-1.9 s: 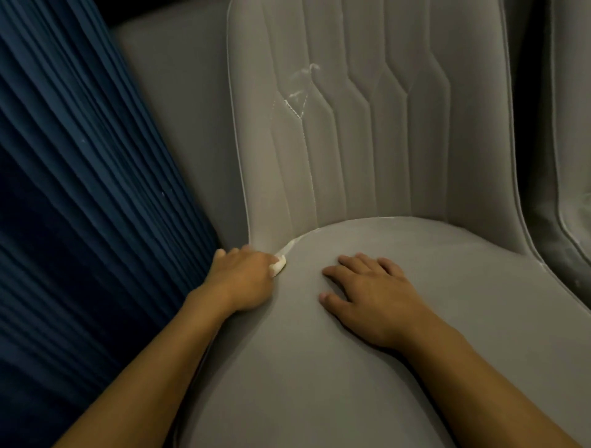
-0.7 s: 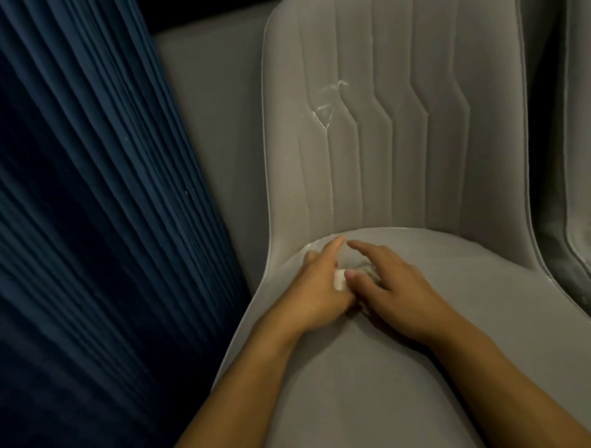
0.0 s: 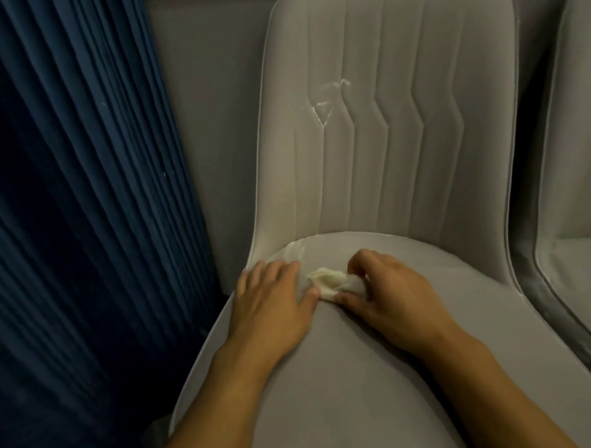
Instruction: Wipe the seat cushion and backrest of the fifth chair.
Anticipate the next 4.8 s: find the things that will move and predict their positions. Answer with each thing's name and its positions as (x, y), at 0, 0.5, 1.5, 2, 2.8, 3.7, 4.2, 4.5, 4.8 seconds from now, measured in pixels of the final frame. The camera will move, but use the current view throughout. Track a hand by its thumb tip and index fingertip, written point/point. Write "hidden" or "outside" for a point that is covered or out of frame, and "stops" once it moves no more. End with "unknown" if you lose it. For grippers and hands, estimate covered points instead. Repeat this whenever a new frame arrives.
small white cleaning cloth: (334, 283) (297, 243) (277, 264) (293, 250) (410, 242) hidden hidden (439, 254) (386, 279)
left hand: (316, 284)/(304, 260) (317, 289)/(300, 269) (315, 289)/(299, 270) (318, 290)/(303, 271) (360, 267)/(346, 249) (357, 267)/(345, 246) (357, 266)/(344, 245) (356, 266)/(346, 246) (341, 252)/(342, 251)
right hand: (333, 292)/(346, 275) (285, 243)/(294, 244) (280, 263)/(277, 263) (293, 248)/(294, 248) (418, 241)/(425, 249) (399, 234)/(402, 238) (432, 253)/(449, 263) (448, 256)/(454, 261) (372, 302)/(381, 301)

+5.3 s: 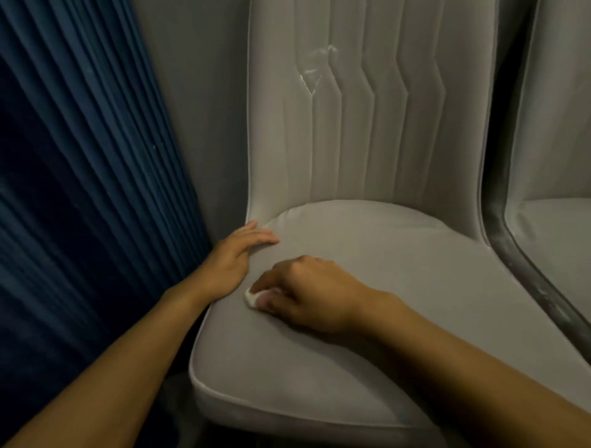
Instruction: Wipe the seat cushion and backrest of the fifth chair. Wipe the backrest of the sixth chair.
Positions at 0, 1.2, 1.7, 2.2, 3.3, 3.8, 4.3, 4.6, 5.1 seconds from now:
small white cleaning cloth: (256, 297) (529, 252) (465, 266) (400, 280) (361, 222) (343, 41) outside outside outside
left hand: (242, 249)/(276, 239) (334, 252)/(328, 231) (331, 253)/(328, 232) (293, 251)/(305, 241) (311, 237)/(317, 230) outside outside outside outside
right hand: (257, 293)/(252, 288) (451, 225)/(455, 226) (428, 233)/(433, 234) (317, 253)/(322, 247) (359, 236)/(362, 222) (327, 32)/(363, 41) outside outside outside

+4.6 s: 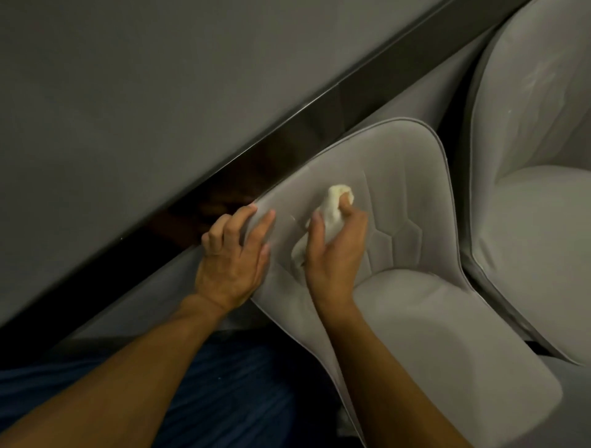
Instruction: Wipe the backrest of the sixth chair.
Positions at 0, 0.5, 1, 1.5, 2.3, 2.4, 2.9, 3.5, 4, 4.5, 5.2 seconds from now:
small white cleaning cloth: (329, 214) (358, 193) (407, 165) (389, 159) (314, 274) (342, 262) (338, 277) (328, 280) (312, 270) (316, 276) (338, 284)
right hand: (319, 215)/(337, 203) (349, 191)/(372, 182) (399, 164)/(420, 156) (382, 168)/(399, 153) (309, 274)/(318, 266) (336, 261)/(349, 254) (331, 275)/(339, 273) (326, 273)/(336, 269) (309, 271)/(318, 263) (313, 277)/(324, 268) (330, 277)/(334, 273)

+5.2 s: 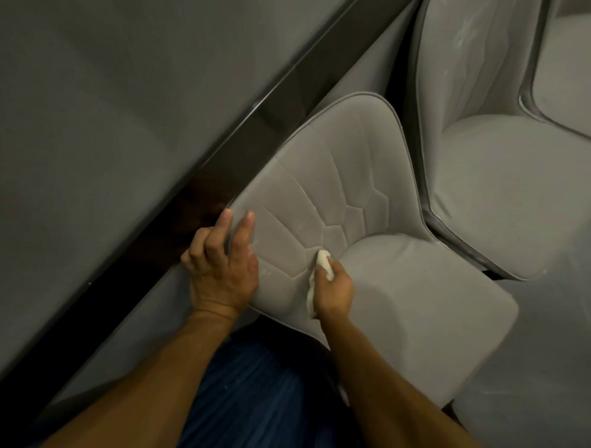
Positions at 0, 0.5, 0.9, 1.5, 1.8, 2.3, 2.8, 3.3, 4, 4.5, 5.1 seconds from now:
small white cleaning cloth: (322, 267) (325, 261) (274, 266) (251, 255) (257, 275) (284, 236) (312, 218) (315, 216) (329, 241) (351, 216) (308, 257)
left hand: (247, 242)/(244, 211) (244, 242)/(243, 212) (244, 240)/(244, 213) (237, 258)/(232, 223) (233, 258)/(231, 225) (250, 251)/(259, 222) (301, 210)/(321, 168) stops
right hand: (313, 263)/(316, 258) (322, 254)/(324, 250) (275, 270)/(277, 252) (248, 269)/(252, 241) (253, 292)/(257, 270) (280, 247)/(288, 230) (306, 220)/(312, 207) (310, 216)/(313, 206) (331, 232)/(327, 237) (355, 206)/(353, 208) (306, 258)/(305, 257)

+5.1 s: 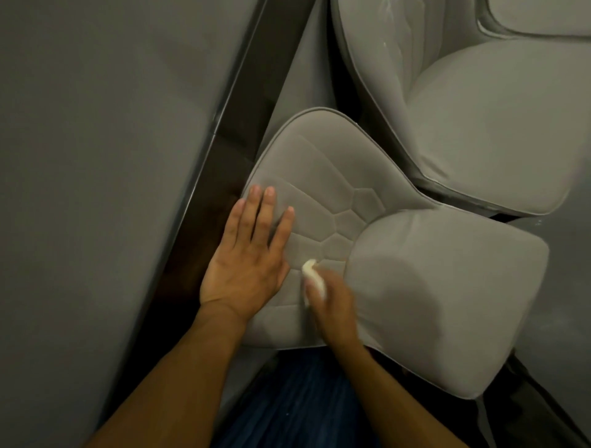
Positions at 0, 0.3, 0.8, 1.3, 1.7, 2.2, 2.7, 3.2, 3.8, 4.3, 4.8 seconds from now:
small white cleaning cloth: (313, 277) (323, 279) (328, 284) (306, 303) (305, 304) (335, 297) (350, 285) (349, 299) (307, 282) (311, 284) (333, 265)
right hand: (310, 280)/(311, 277) (319, 283)/(322, 274) (327, 288)/(328, 283) (310, 309)/(306, 299) (305, 313)/(306, 299) (331, 296)/(329, 293) (347, 280)/(343, 291) (343, 289)/(335, 300) (308, 289)/(308, 271) (313, 285)/(312, 268) (332, 268)/(336, 255)

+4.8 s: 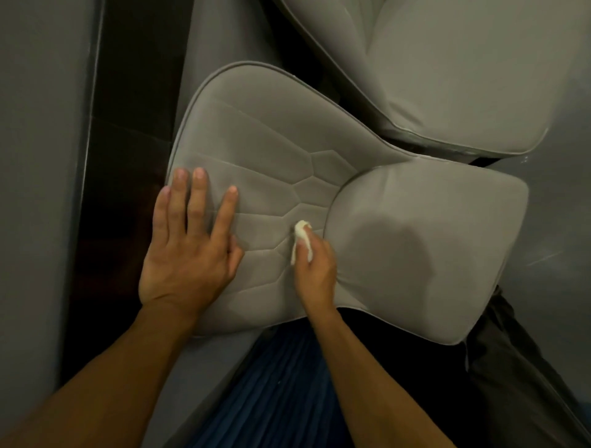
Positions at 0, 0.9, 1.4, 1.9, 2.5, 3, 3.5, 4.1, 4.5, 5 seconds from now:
small white cleaning cloth: (302, 238) (302, 238) (307, 242) (295, 241) (298, 222) (320, 218) (311, 195) (315, 199) (312, 251) (273, 235)
right hand: (300, 242)/(305, 228) (303, 241)/(306, 229) (304, 239)/(303, 233) (293, 241)/(294, 230) (298, 219)/(298, 209) (323, 210)/(316, 208) (310, 193)/(312, 181) (321, 184)/(325, 182) (317, 234)/(316, 237) (270, 232)/(279, 214)

